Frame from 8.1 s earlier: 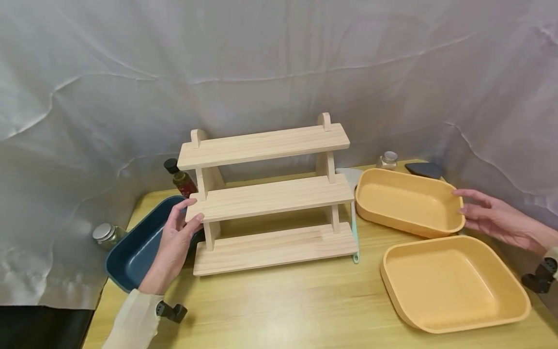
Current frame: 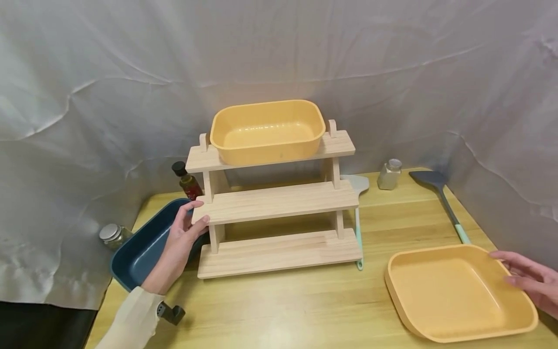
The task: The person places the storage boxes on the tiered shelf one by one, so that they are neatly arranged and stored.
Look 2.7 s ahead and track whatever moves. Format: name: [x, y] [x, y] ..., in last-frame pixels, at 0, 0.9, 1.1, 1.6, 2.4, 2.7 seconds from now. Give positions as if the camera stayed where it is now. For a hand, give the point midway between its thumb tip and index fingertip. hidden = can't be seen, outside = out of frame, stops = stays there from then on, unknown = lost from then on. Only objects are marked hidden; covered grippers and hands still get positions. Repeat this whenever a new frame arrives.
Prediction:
yellow plastic storage box: [459, 293] [458, 268] [457, 253] [437, 225] [373, 203] [348, 204]
right hand: [499, 267] [504, 250] [506, 238] [492, 211] [423, 186] [400, 183]

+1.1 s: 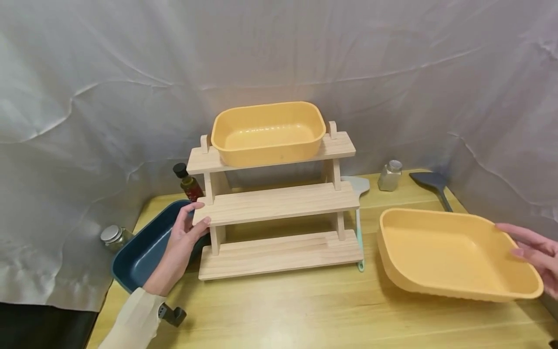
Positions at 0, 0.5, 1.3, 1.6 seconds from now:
yellow plastic storage box: [458, 254] [438, 226] [373, 204] [349, 205]
right hand: [507, 238] [493, 212] [424, 187] [401, 184]

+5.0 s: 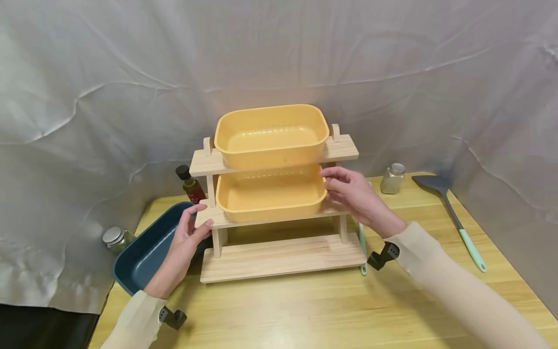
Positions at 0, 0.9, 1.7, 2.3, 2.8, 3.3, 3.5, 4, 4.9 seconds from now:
dark blue plastic storage box: [160, 249] [160, 249] [160, 249] [160, 249] [160, 249] [160, 249] [164, 250] [161, 251] [141, 263]
left hand: [211, 212] [209, 212] [168, 219] [116, 244] [97, 270] [123, 272] [127, 272] [126, 273] [93, 288]
right hand: [323, 179] [348, 178] [353, 192] stops

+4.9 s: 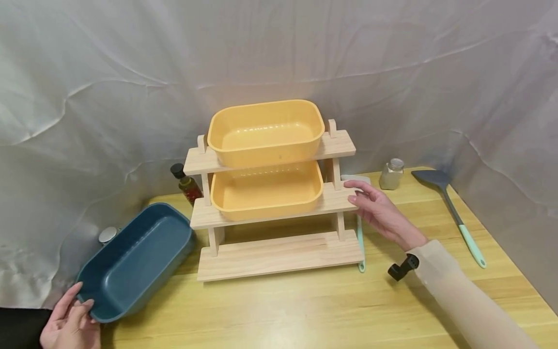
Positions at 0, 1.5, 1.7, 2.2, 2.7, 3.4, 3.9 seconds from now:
dark blue plastic storage box: [136, 263] [185, 282] [201, 279] [238, 275] [266, 268] [278, 260] [279, 257]
left hand: [89, 288] [132, 279] [151, 273] [189, 264] [218, 257] [230, 250] [230, 248]

